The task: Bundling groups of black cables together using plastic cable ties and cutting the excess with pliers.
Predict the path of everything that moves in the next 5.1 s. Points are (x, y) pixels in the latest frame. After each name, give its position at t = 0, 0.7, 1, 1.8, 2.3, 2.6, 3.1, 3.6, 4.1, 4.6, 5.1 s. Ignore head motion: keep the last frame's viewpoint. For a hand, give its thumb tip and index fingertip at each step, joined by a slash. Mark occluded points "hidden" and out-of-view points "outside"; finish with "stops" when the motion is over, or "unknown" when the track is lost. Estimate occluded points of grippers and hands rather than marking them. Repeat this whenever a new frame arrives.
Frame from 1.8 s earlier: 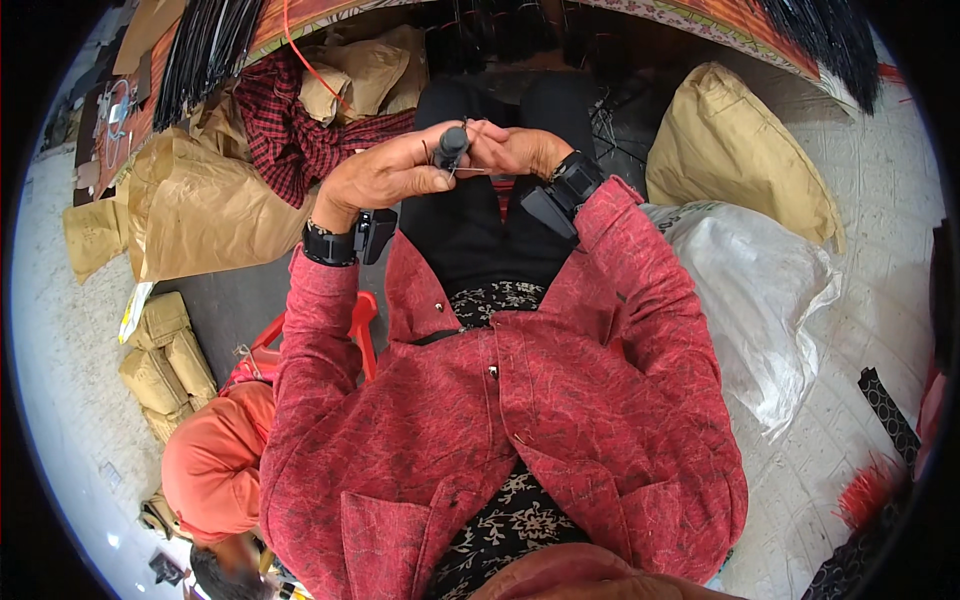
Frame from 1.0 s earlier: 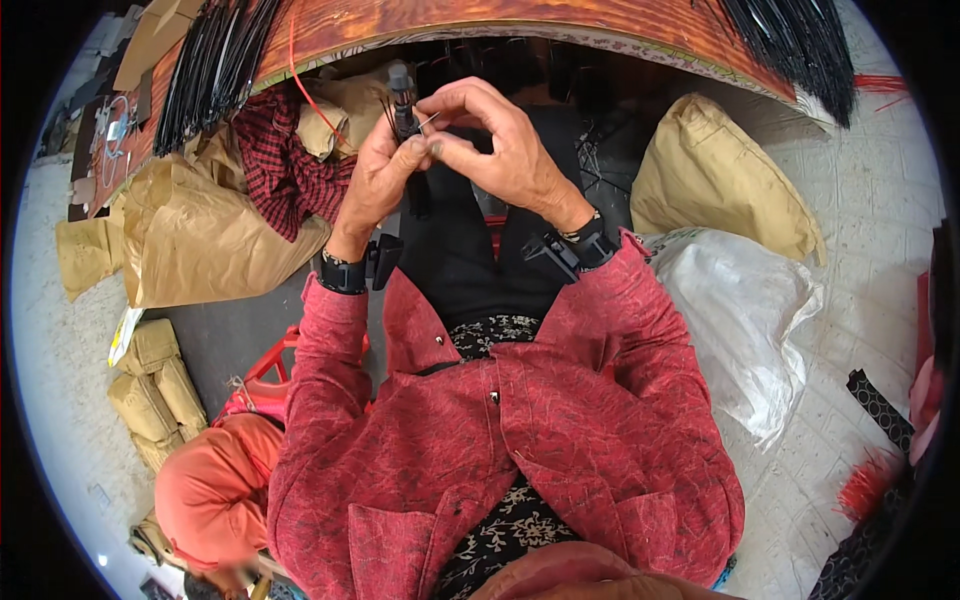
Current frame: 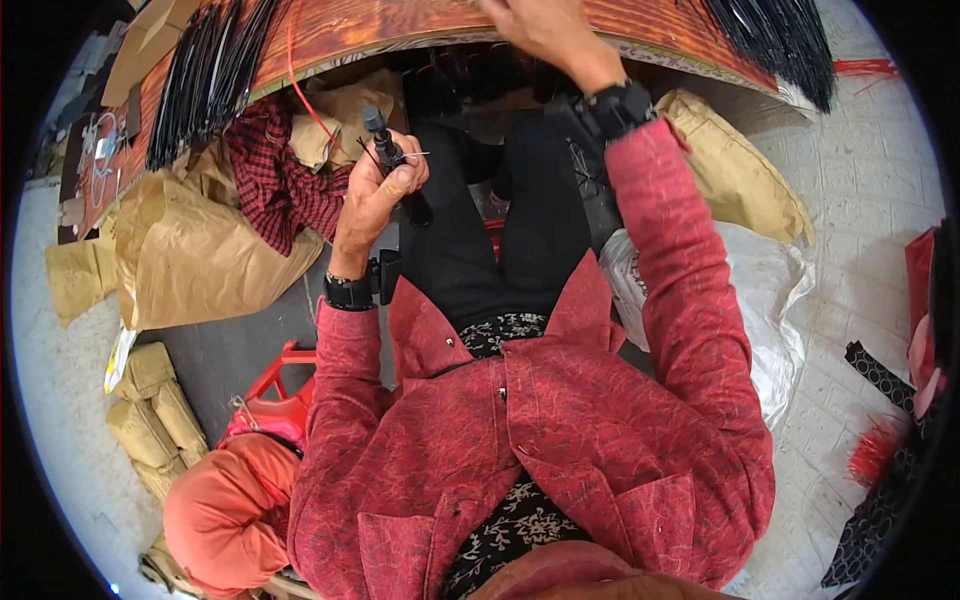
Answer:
tied bundle of black rods with end cap: (394, 165) (373, 159) (381, 154) (388, 155) (380, 156) (380, 155) (396, 153) (400, 149) (397, 154) (398, 158) (396, 147)
yellow-handled cutting pliers: hidden (481, 69) (458, 160) (451, 146) (441, 171) (442, 171) (469, 179) (476, 172) (474, 174) (477, 182) (466, 161)
left hand: (414, 166)/(415, 159) (376, 150)/(391, 127) (381, 140)/(398, 110) (389, 144)/(405, 118) (380, 149)/(396, 126) (376, 145)/(392, 124) (396, 147)/(411, 125) (402, 149)/(416, 119) (404, 154)/(417, 124) (401, 159)/(419, 127) (398, 141)/(413, 116)
right hand: (489, 2)/outside (477, 83)/(481, 104) (469, 188)/(469, 187) (461, 170)/(453, 150) (434, 198)/(465, 186) (428, 193)/(457, 182) (463, 169)/(482, 213) (497, 179)/(490, 209) (502, 180)/(498, 226) (497, 196)/(483, 242) (493, 204)/(492, 164)

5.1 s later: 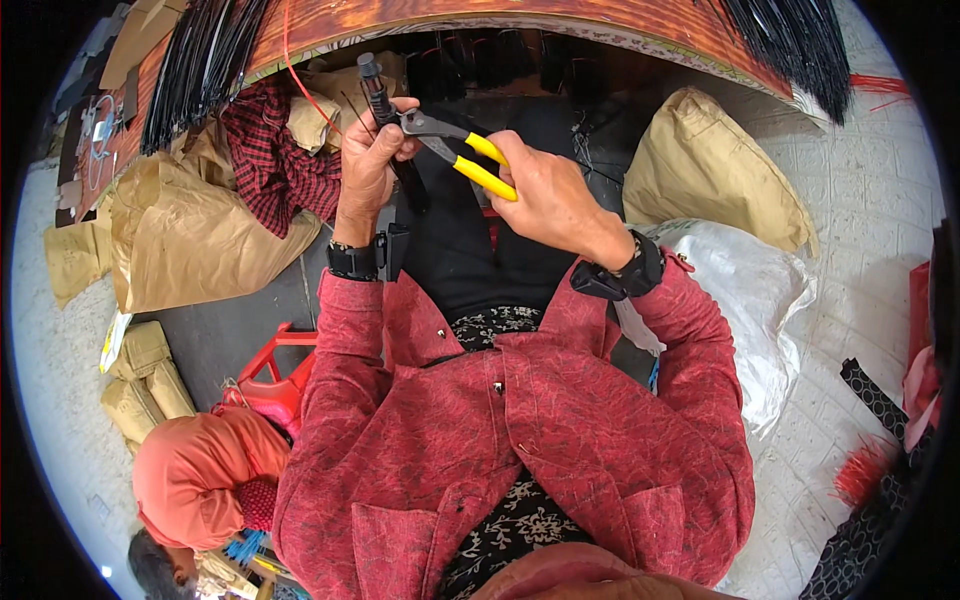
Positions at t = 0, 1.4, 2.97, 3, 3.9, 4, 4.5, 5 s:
tied bundle of black rods with end cap: (391, 133) (393, 129) (394, 128) (395, 127) (404, 129) (405, 130) stops
yellow-handled cutting pliers: (463, 150) (460, 154) (466, 157) (467, 157) (478, 131) (476, 130) (477, 136) (483, 143)
left hand: (392, 127)/(410, 102) (387, 119)/(412, 96) (401, 117)/(407, 96) (401, 117)/(408, 96) (412, 119)/(417, 93) (414, 118)/(417, 91) (417, 119)/(423, 96) (422, 122)/(431, 100)
right hand: (490, 195)/(491, 154) (500, 172)/(460, 136) (494, 198)/(447, 165) (495, 199)/(448, 166) (519, 156)/(480, 116) (519, 155)/(483, 115) (515, 157)/(481, 123) (499, 161)/(489, 137)

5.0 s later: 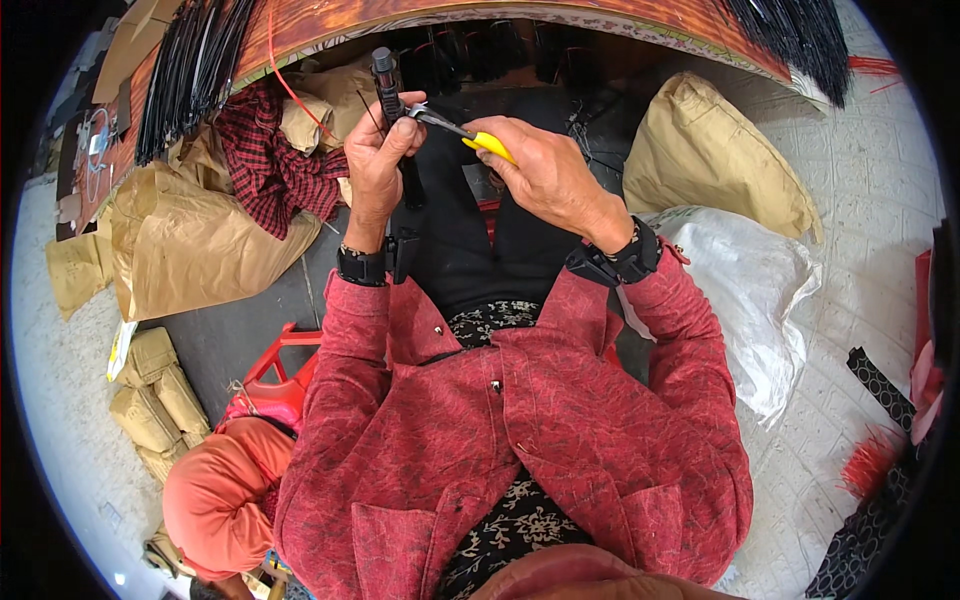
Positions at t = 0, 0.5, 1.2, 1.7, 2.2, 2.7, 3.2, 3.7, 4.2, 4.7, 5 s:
tied bundle of black rods with end cap: (399, 129) (402, 131) (422, 129) (416, 100) (310, 90) (371, 51) (391, 52) (373, 41) (271, 25) outside (213, 8)
yellow-handled cutting pliers: (471, 136) (471, 152) (503, 140) (671, 0) outside outside stops
left hand: (409, 119)/(417, 96) (389, 121)/(421, 99) (414, 124)/(449, 110) (424, 138)/(438, 125) (322, 96)/(345, 82) (307, 31)/outside (316, 14)/outside (326, 16)/outside (217, 89)/(285, 55) (172, 140)/(178, 124) (159, 128)/(139, 126)
right hand: (489, 154)/(477, 131) (478, 170)/(490, 168) (512, 157)/(527, 149) (666, 17)/(674, 14) outside (436, 74)/(378, 16) (427, 62)/(375, 15) (421, 49)/(354, 14) (293, 45)/outside (230, 22)/outside (226, 32)/outside

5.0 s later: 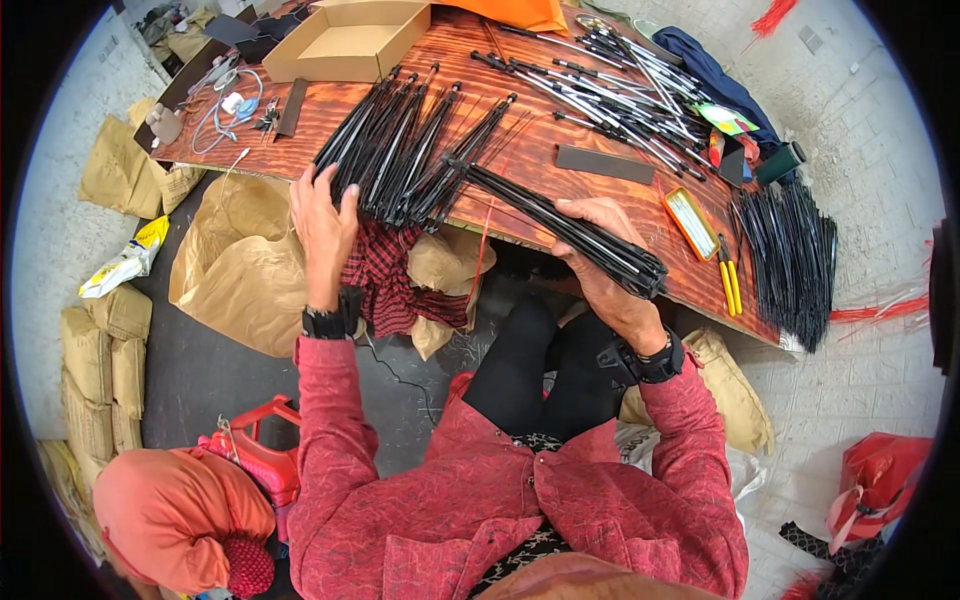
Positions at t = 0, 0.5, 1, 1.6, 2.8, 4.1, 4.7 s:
tied bundle of black rods with end cap: (562, 225) (568, 235) (585, 234) (436, 139) (442, 92) hidden hidden
left hand: (352, 190)/(334, 167) (338, 180)/(325, 156) (336, 179)/(323, 154) (382, 197)/(378, 170) (414, 112)/(408, 129) (548, 217)/(548, 212) (552, 220)/(554, 217)
right hand: (556, 249)/(564, 207) (560, 254)/(568, 213) (583, 247)/(581, 221) (503, 133)/(501, 136) (640, 268)/(625, 269) (764, 261)/(774, 256) (758, 248)/(772, 244)

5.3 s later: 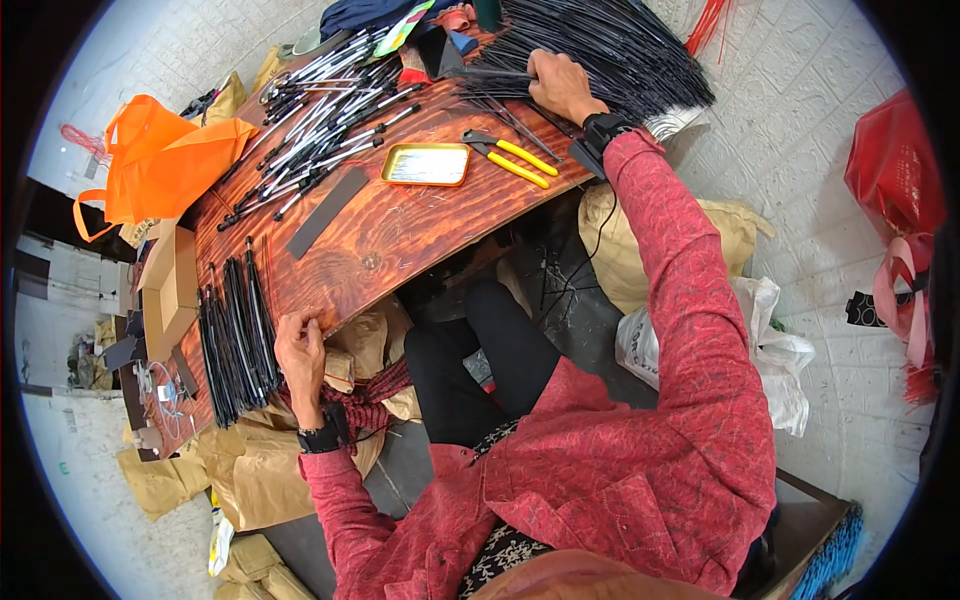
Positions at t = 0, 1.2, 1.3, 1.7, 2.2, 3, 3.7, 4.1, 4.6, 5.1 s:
loose bunch of thin black rods: (522, 79) (530, 60) (523, 50) (403, 153) (350, 323) (380, 369) (398, 360) (379, 355) (455, 211) (386, 315)
left hand: (313, 323)/(314, 314) (317, 319)/(318, 312) (320, 315)/(320, 306) (371, 257)/(337, 230) (293, 300)/(308, 289) (341, 325)/(364, 341) (359, 306)/(384, 297) (314, 305)/(343, 311) (360, 326)/(386, 295) (386, 312)/(402, 300)
right hand: (539, 79)/(535, 68) (534, 66)/(536, 53) (534, 60)/(536, 46) (413, 157)/(404, 141) (378, 335)/(385, 326) (391, 299)/(384, 284) (396, 313)/(405, 302) (398, 349)/(405, 375) (411, 293)/(410, 263) (431, 349)/(443, 349)

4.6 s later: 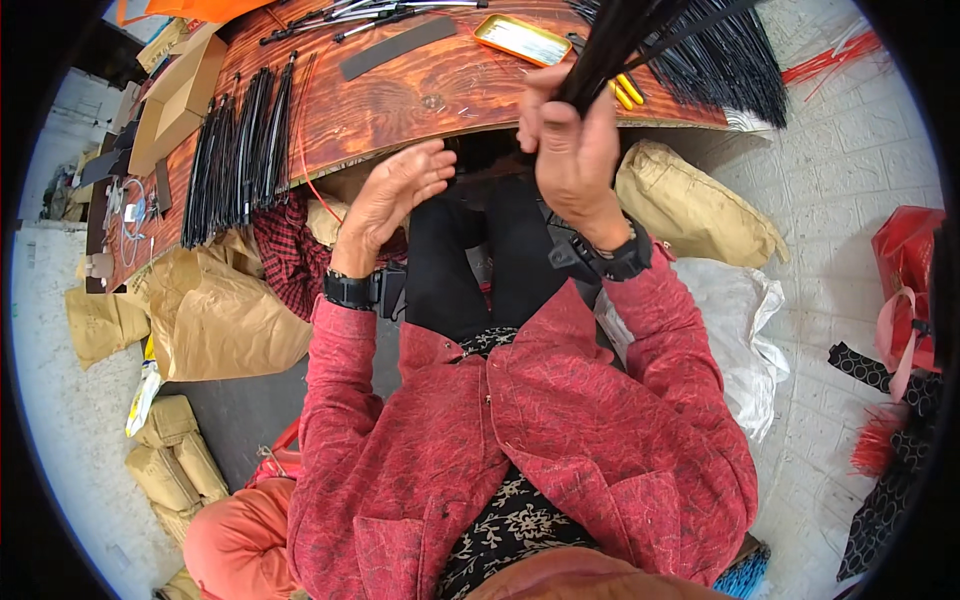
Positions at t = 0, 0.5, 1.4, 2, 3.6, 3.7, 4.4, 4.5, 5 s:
loose bunch of thin black rods: (597, 63) (437, 152) (513, 255) (526, 115) (413, 61) (425, 60) (451, 146) stops
left hand: (408, 150)/(437, 139) (447, 143)/(464, 141) (500, 248)/(519, 232) (462, 208)/(481, 174) (422, 88)/(434, 76) (422, 90)/(433, 74) (397, 118)/(430, 100) (396, 119)/(430, 101) (416, 116)/(440, 96)
right hand: (518, 112)/(517, 93) (466, 205)/(474, 213) (514, 247)/(517, 276) (512, 178)/(516, 193) (506, 141)/(489, 157) (512, 135)/(492, 154) (544, 160)/(508, 199) (546, 160)/(512, 197) (511, 190)/(509, 217)

